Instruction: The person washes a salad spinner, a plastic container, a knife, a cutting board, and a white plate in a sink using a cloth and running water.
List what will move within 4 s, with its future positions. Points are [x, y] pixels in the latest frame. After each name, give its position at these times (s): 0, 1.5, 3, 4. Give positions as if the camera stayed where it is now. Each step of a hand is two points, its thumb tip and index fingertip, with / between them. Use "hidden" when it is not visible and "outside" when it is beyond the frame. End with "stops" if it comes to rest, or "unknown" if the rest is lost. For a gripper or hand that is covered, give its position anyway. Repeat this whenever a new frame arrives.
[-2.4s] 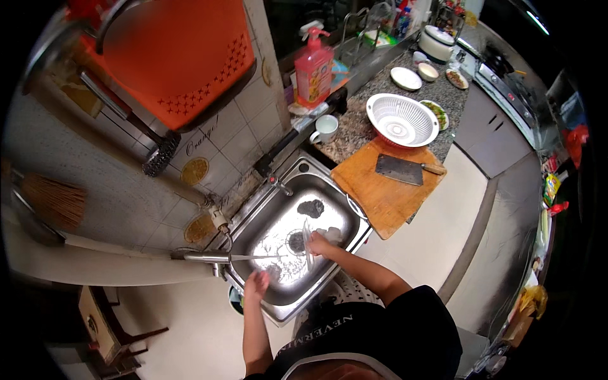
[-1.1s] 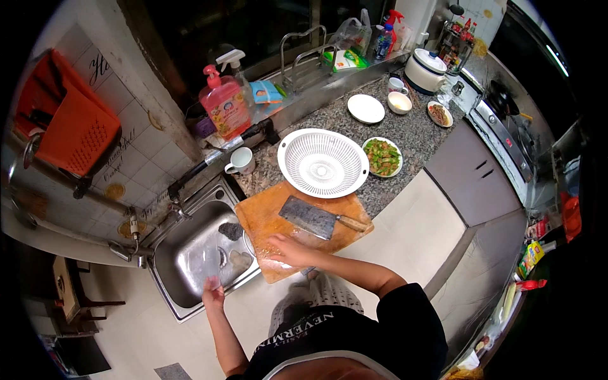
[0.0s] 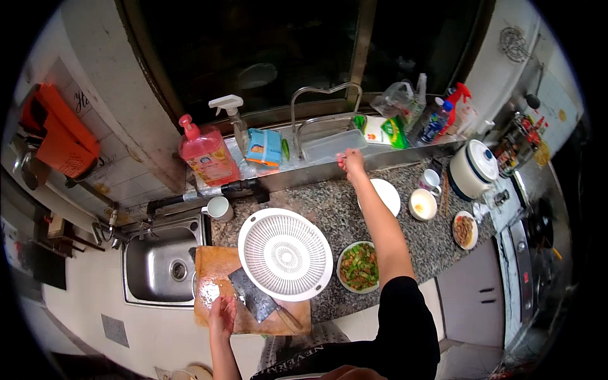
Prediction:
metal wire rack: [325, 120] [325, 139] [323, 178] [323, 178]
white colander with red bowl: [285, 255] [285, 255] [240, 234] [201, 257]
left hand: [216, 297]/[223, 296] [246, 310]/[251, 308] [233, 274]/[228, 265] [194, 291]/[199, 281]
right hand: [347, 148]/[344, 152] [360, 134]/[333, 95] [273, 241]/[262, 220] [218, 278]/[234, 254]

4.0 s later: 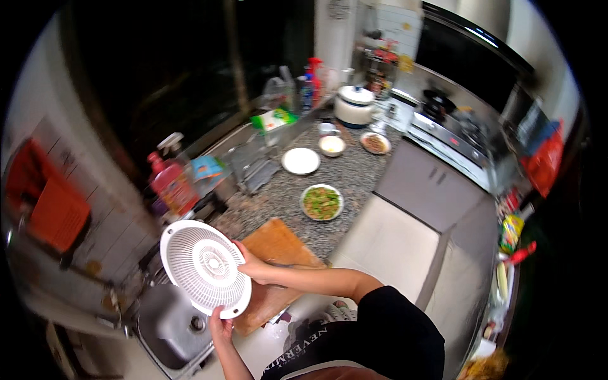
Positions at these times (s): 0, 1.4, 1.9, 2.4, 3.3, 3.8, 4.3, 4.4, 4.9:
white colander with red bowl: [206, 268] [489, 158] [516, 110] [524, 103] hidden hidden hidden hidden hidden
left hand: [218, 307]/[217, 300] [468, 160]/[467, 160] [500, 100]/[500, 101] [507, 92]/[509, 93] [414, 183]/[411, 181] [403, 264]/[402, 264] [431, 265]/[431, 263] [431, 262]/[431, 260] [409, 335]/[411, 331]
right hand: [230, 266]/[229, 243] [506, 143]/[507, 146] [534, 103]/[535, 103] [543, 97]/[543, 97] [444, 115]/[439, 113] [406, 169]/[401, 172] [387, 213]/[383, 219] [380, 230]/[377, 236] [295, 278]/[283, 261]

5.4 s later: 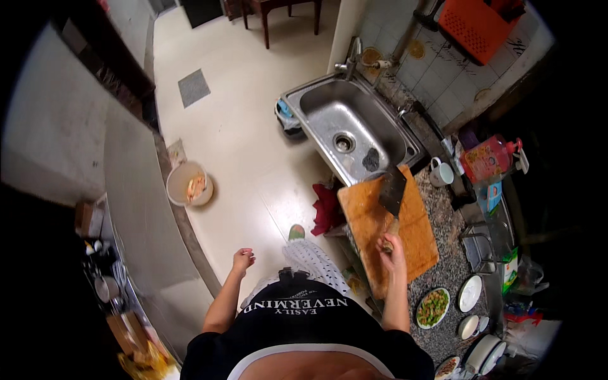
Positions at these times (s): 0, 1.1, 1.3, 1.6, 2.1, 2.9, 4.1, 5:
cleaver with wooden handle: [392, 196] [331, 117] [332, 118] [339, 122] [335, 125] [329, 125] [336, 126] [331, 116]
small grey-white dishcloth: hidden [345, 159] [345, 159] [343, 153] [340, 150] [343, 129] [348, 150] [343, 138]
left hand: [249, 251]/[251, 249] [315, 126]/[314, 131] [315, 130]/[318, 130] [320, 133]/[324, 133] [314, 135]/[317, 134] [315, 134]/[315, 133] [318, 128]/[319, 127] [312, 112]/[312, 116]
right hand: [388, 233]/[387, 234] [330, 73]/[343, 75] [319, 76]/[335, 72] [335, 152]/[343, 148] [334, 154]/[342, 151] [340, 130]/[343, 132] [347, 146]/[349, 148] [345, 140]/[347, 142]

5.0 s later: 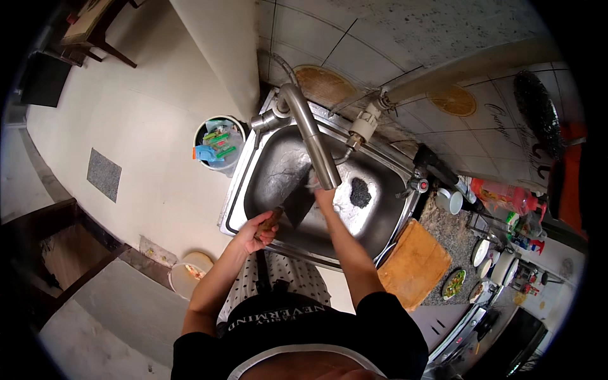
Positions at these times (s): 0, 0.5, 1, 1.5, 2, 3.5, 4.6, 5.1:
cleaver with wooden handle: [296, 203] [298, 202] [326, 215] [356, 247] [426, 297] [424, 281] stops
wooden cutting board: [414, 265] [414, 265] [414, 265] [414, 265] [414, 265] [309, 306] [294, 235] [296, 233]
small grey-white dishcloth: [313, 182] [325, 194] [343, 213] [343, 213] [343, 213] [343, 213] [323, 197] [307, 178]
left hand: [270, 212]/[275, 219] [268, 208]/[272, 217] [307, 238]/[302, 213] [298, 242]/[302, 229] [349, 242]/[348, 232] [217, 281]/[221, 266] [258, 243]/[258, 215] [267, 230]/[251, 209]
right hand: [314, 177]/[318, 176] [331, 194]/[337, 191] [303, 212]/[297, 214] [338, 248]/[351, 243] [395, 298]/[403, 297] [401, 287]/[411, 288] [319, 205]/[325, 191] [300, 169]/[302, 168]

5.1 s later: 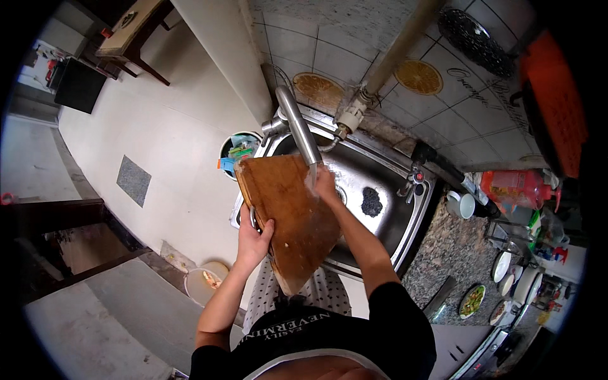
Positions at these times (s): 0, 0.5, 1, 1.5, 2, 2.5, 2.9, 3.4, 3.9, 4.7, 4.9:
small grey-white dishcloth: [313, 180] [307, 176] [363, 230] stops
dark steel wool scourer: [371, 201] [371, 201] [371, 201] [313, 192] [301, 205] [315, 172] [306, 231] [297, 180] [352, 216] [318, 166] [301, 179]
left hand: [268, 220]/[255, 200] [267, 220]/[256, 202] [279, 218]/[260, 190] [261, 215]/[253, 200] [258, 217]/[251, 200] [264, 206]/[257, 191] [267, 200]/[259, 183] [270, 199]/[258, 180] [275, 195]/[263, 175] [265, 207]/[253, 189] [264, 207]/[252, 190]
right hand: [309, 175]/[311, 175] [301, 162]/[303, 162] [360, 228]/[365, 224] [312, 183]/[316, 177] [304, 196]/[306, 197] [309, 165]/[311, 163] [308, 227]/[311, 228] [295, 175]/[298, 179] [353, 214]/[356, 217] [311, 171]/[310, 179] [303, 179]/[302, 187]

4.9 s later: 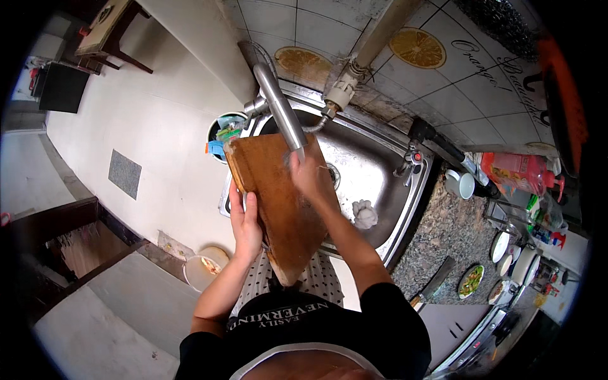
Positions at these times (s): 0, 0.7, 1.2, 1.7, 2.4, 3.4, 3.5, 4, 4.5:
dark steel wool scourer: [293, 161] [315, 194] [315, 159] [303, 187] [294, 212] [294, 198] [307, 231] [295, 204] [282, 175]
left hand: [252, 194]/[240, 176] [256, 195]/[244, 175] [257, 194]/[243, 174] [255, 190]/[242, 168] [260, 189]/[248, 167] [250, 202]/[234, 184] [253, 204]/[237, 186] stops
right hand: [295, 160]/[294, 168] [318, 193]/[320, 197] [311, 158]/[318, 153] [299, 180]/[302, 182] [291, 222]/[294, 210] [289, 201]/[297, 200] [305, 228]/[310, 225] [328, 225]/[332, 220] [280, 182]/[285, 169]

